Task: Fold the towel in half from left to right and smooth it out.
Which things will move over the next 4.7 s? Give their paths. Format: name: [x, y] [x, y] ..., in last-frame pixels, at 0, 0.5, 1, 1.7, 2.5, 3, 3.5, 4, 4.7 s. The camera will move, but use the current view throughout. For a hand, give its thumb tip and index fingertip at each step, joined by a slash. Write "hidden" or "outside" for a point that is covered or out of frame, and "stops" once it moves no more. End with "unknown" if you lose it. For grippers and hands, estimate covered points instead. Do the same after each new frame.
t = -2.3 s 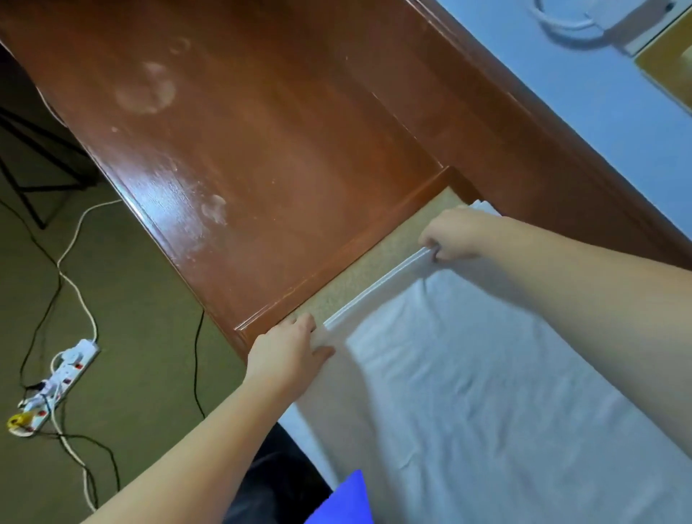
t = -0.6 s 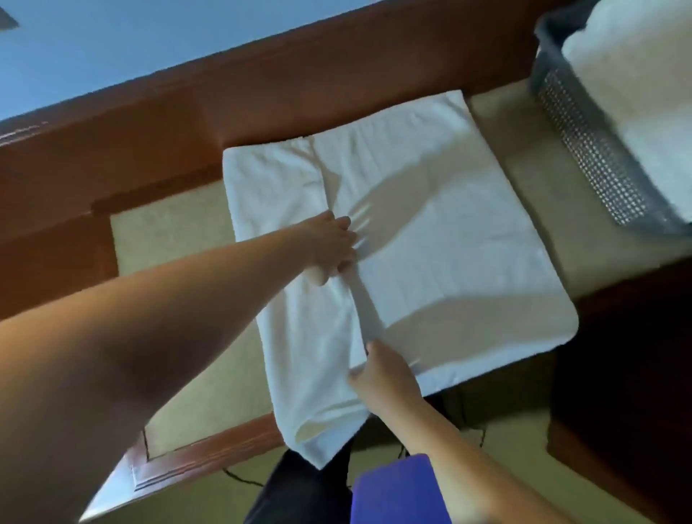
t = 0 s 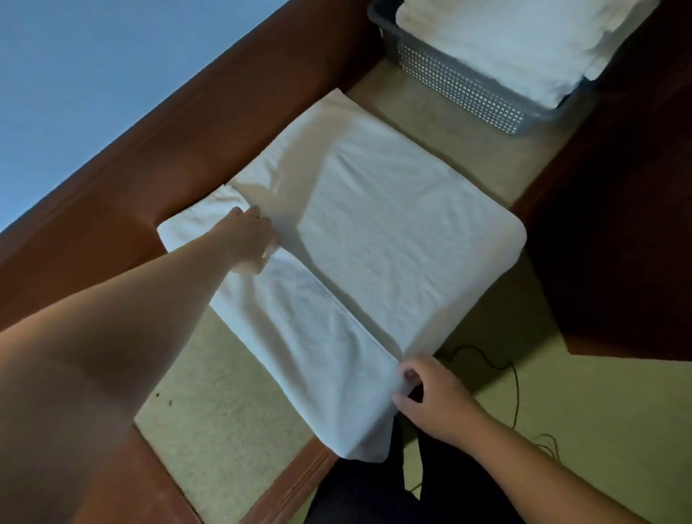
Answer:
white hotel towel with gold lettering: [346, 265] [346, 270] [362, 264] [370, 250] [362, 247] [359, 244] [355, 242] [348, 245] [344, 250]
left hand: [263, 255]/[267, 251] [301, 281]/[302, 273] [278, 198]/[286, 198] [288, 168]/[290, 169] [312, 266]/[284, 237] [246, 240]/[204, 252] [219, 241]/[220, 251] [216, 231]/[209, 244] [196, 241]/[200, 246]
right hand: [397, 398]/[401, 382] [378, 354]/[387, 352] [423, 323]/[430, 330] [468, 304]/[479, 321] [392, 360]/[389, 323] [354, 403]/[370, 391] [360, 413]/[360, 408] [347, 417]/[351, 412] [359, 442]/[345, 433]

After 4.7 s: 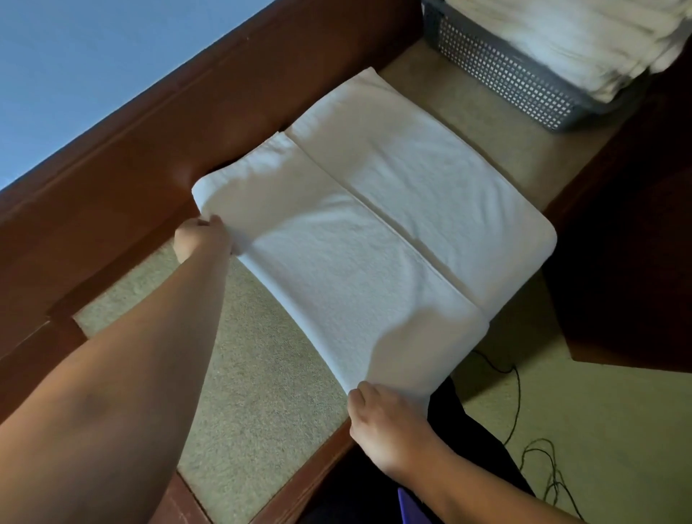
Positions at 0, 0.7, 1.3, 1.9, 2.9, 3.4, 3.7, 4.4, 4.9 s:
white hotel towel with gold lettering: [373, 238] [373, 247] [429, 240] [385, 258] [351, 285] [340, 279] [344, 285] [360, 298] [374, 315]
left hand: [213, 218]/[217, 225] [222, 226]/[213, 244] [472, 188]/[502, 168] [313, 139]/[320, 128] [223, 180]/[233, 203] [252, 220]/[238, 237] [359, 347]/[345, 352] [391, 424]/[384, 446] [429, 437]/[402, 445]
right hand: [386, 442]/[373, 432] [474, 294]/[490, 273] [525, 235]/[534, 226] [487, 280]/[496, 271] [375, 420]/[362, 395] [389, 399]/[385, 375] [461, 327]/[467, 321] [480, 379]/[480, 366] [515, 417]/[497, 395]

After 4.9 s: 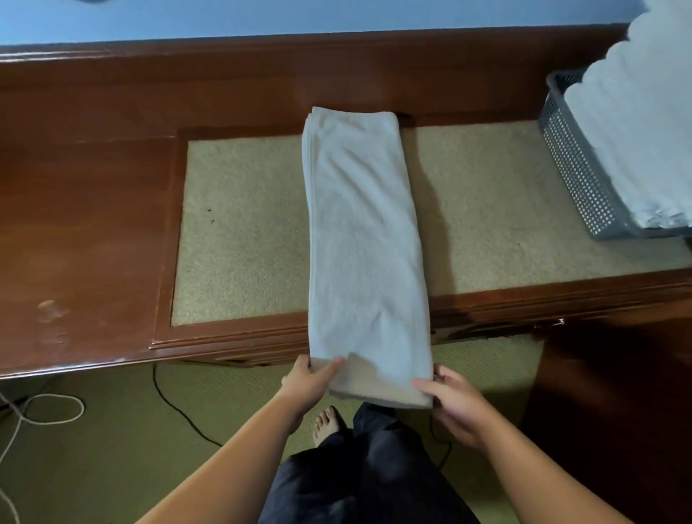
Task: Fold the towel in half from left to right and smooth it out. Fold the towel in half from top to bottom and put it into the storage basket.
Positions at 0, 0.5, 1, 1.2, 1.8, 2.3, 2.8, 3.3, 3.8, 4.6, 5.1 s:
white hotel towel with gold lettering: [365, 254] [369, 258] [388, 211] [388, 186] [367, 146] [359, 156] [359, 150] [359, 150] [359, 150] [377, 117] [389, 175]
left hand: [343, 351]/[320, 362] [342, 373]/[336, 368] [350, 316]/[342, 266] [337, 250]/[335, 227] [328, 103]/[316, 116] [323, 98]/[315, 104] [348, 121]/[336, 102] [350, 135]/[334, 116] [359, 182]/[345, 161] [327, 154]/[327, 128] [323, 113]/[322, 118]
right hand: [412, 386]/[411, 371] [433, 377]/[421, 355] [445, 307]/[443, 255] [446, 239]/[442, 218] [408, 104]/[414, 105] [390, 100]/[391, 106] [361, 122]/[371, 100] [365, 136]/[373, 111] [369, 186]/[374, 160] [432, 153]/[422, 126] [433, 96]/[434, 92]

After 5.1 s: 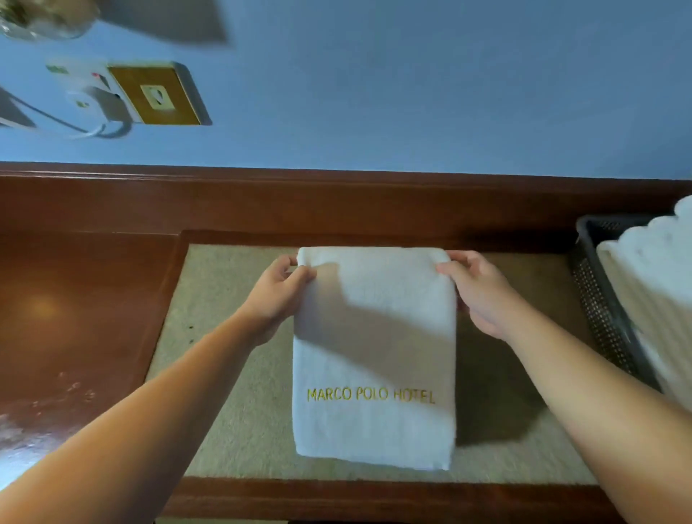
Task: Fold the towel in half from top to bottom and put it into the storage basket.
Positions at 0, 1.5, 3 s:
white hotel towel with gold lettering: [374, 357] [372, 345] outside
left hand: [312, 271]/[310, 275] [325, 319]/[317, 341] outside
right hand: [436, 264]/[438, 256] [418, 325]/[422, 337] outside

